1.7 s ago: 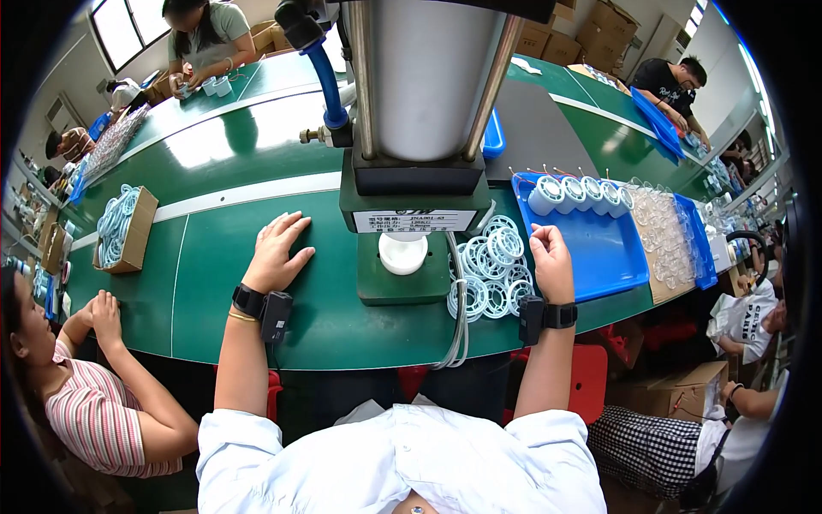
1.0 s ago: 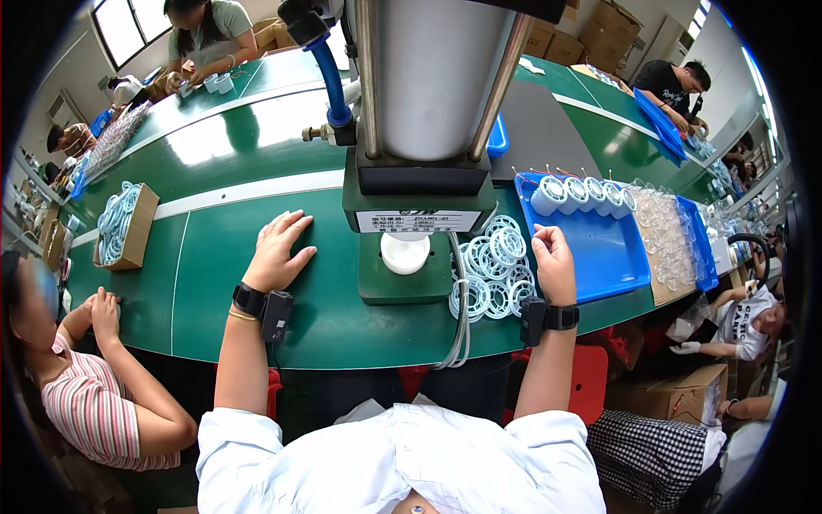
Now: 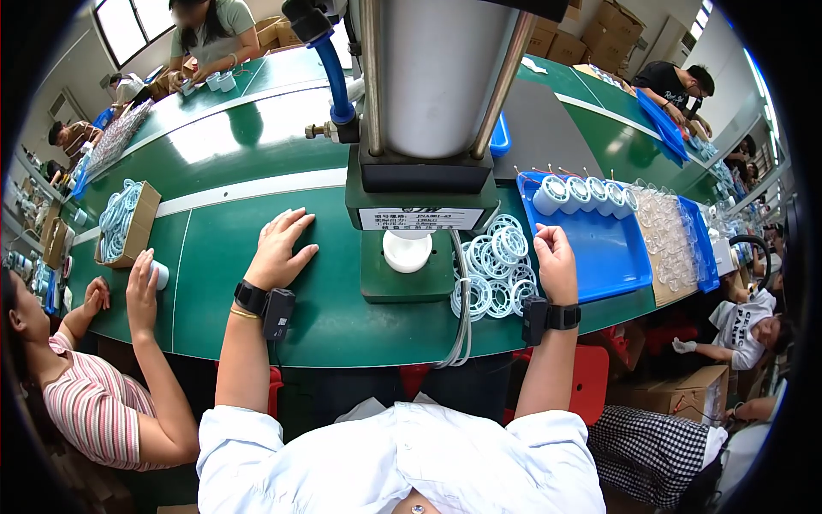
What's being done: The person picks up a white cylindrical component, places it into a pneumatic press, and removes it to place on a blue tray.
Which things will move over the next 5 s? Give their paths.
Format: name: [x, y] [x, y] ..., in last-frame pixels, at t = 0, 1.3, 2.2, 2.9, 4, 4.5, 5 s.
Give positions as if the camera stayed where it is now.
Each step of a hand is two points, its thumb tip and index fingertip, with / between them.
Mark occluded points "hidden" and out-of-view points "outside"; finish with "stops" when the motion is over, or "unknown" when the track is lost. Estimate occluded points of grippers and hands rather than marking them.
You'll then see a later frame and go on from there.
white cylindrical component with wires: [157, 275] [267, 265] [408, 246] [415, 248] [628, 233] stops
right hand: [537, 238]/[537, 238] [538, 237]/[535, 233] [539, 232]/[531, 224] [475, 241]/[477, 241] [625, 236]/[636, 229] [521, 242]/[515, 236] [543, 233]/[541, 238]

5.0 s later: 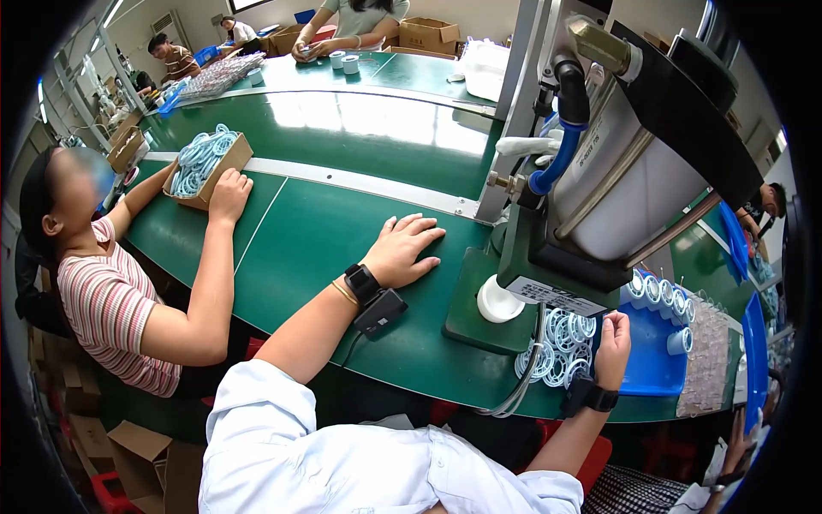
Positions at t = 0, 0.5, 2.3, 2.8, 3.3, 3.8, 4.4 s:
empty blue plastic tray: [754, 362] [754, 362] [754, 362] [754, 362] [754, 362] [631, 230] [668, 352]
right hand: [609, 318]/[606, 322] [607, 320]/[605, 321] [605, 319]/[602, 321] [624, 318]/[624, 316] [623, 267]/[629, 256] [631, 239]/[626, 241] [641, 418]/[642, 408]

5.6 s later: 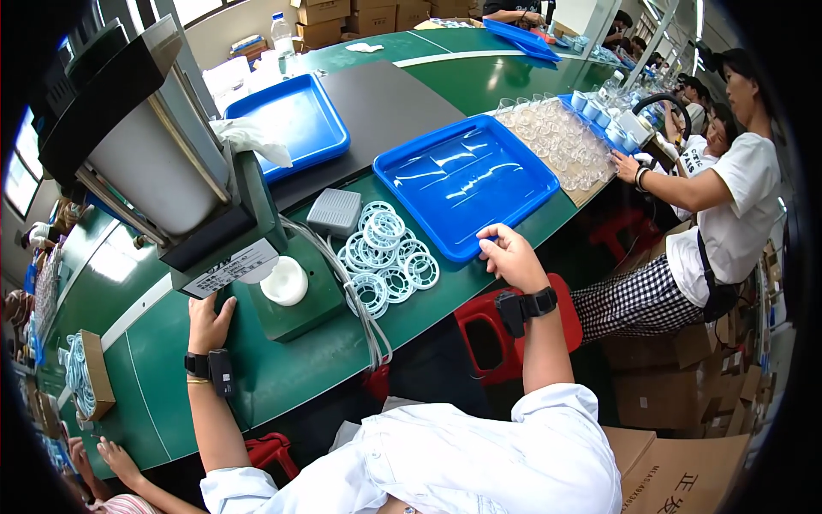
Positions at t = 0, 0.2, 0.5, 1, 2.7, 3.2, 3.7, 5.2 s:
white cylindrical component with wires: hidden hidden hidden [101, 452] hidden hidden hidden [158, 376]
left hand: [229, 303]/[219, 278] [232, 306]/[221, 282] [233, 309]/[223, 288] [249, 296]/[236, 272] stops
right hand: [481, 239]/[479, 235] [487, 235]/[484, 232] [487, 205]/[477, 204] [399, 194]/[397, 192] [403, 204]/[411, 205] stops

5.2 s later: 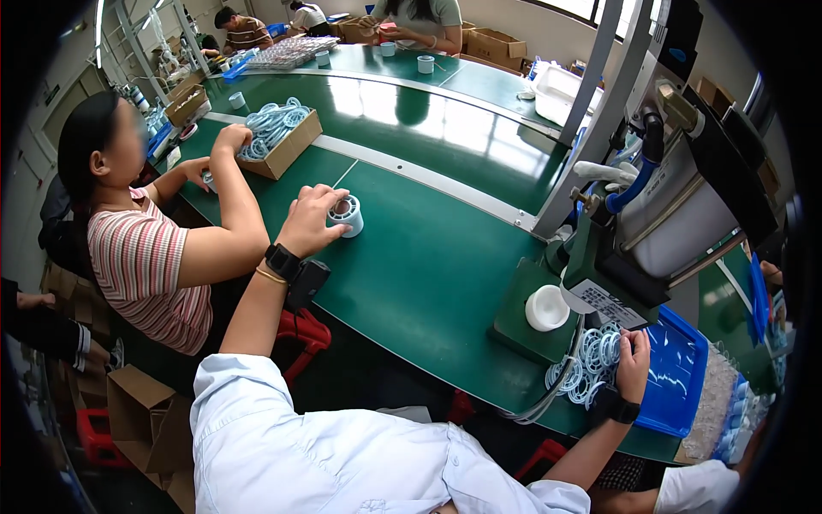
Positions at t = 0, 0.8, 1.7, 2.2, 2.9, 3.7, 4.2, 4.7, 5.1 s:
white cylindrical component with wires: [344, 215] [543, 302] [544, 308] [544, 308] [544, 308] [574, 313] [688, 365] [696, 341] [702, 352]
white cylindrical component with wires: [209, 180] [209, 180] [209, 180] [209, 180] [209, 180] [209, 180] [209, 180] [253, 186] [287, 191]
left hand: [344, 234]/[342, 192] [547, 324]/[554, 277] [369, 356]/[383, 379] [311, 408]/[319, 420] [306, 419]/[310, 429] [409, 283]/[421, 261] [441, 241]/[447, 215] [431, 240]/[440, 213] [442, 239]/[446, 221]
right hand: [625, 339]/[624, 343] [623, 336]/[623, 340] [596, 331]/[598, 321] [597, 328]/[597, 321] [599, 333]/[602, 313] [562, 308]/[572, 292] [684, 359]/[697, 355] [694, 351]/[697, 342] [631, 347]/[630, 340]

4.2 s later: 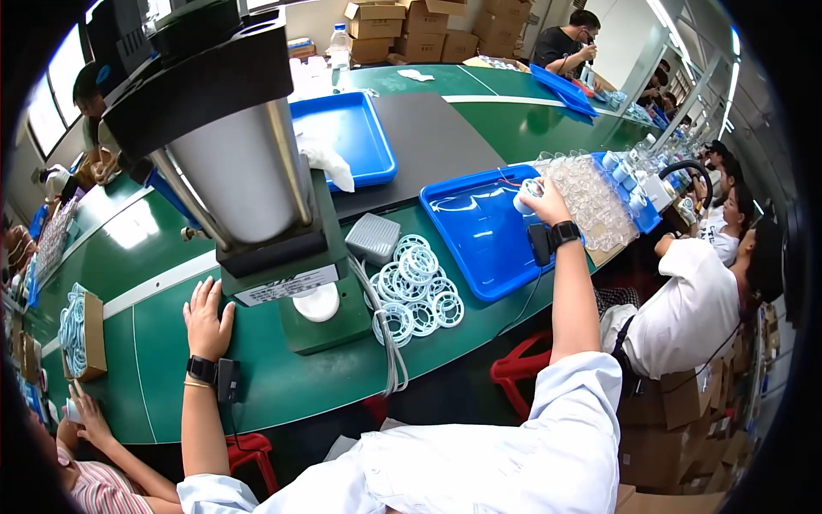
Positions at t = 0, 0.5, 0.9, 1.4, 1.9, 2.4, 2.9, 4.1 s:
white cylindrical component with wires: [529, 195] [515, 175] [530, 177] stops
white cylindrical component with wires: [73, 410] [97, 388] [114, 374] [133, 359] [204, 348] [322, 286] [336, 288] [452, 205]
left hand: [229, 309]/[217, 285] [222, 315]/[212, 289] [221, 311]/[213, 295] [146, 362]/[135, 340] [234, 358]/[211, 328] [341, 306]/[321, 267] [265, 293]/[252, 263] [257, 306]/[247, 280]
right hand: [518, 197]/[529, 181] [519, 184]/[517, 175] [442, 242]/[437, 237] [438, 244]/[431, 245] [434, 247]/[427, 246] [432, 250]/[426, 248] [393, 265]/[392, 252] [441, 221]/[453, 188]

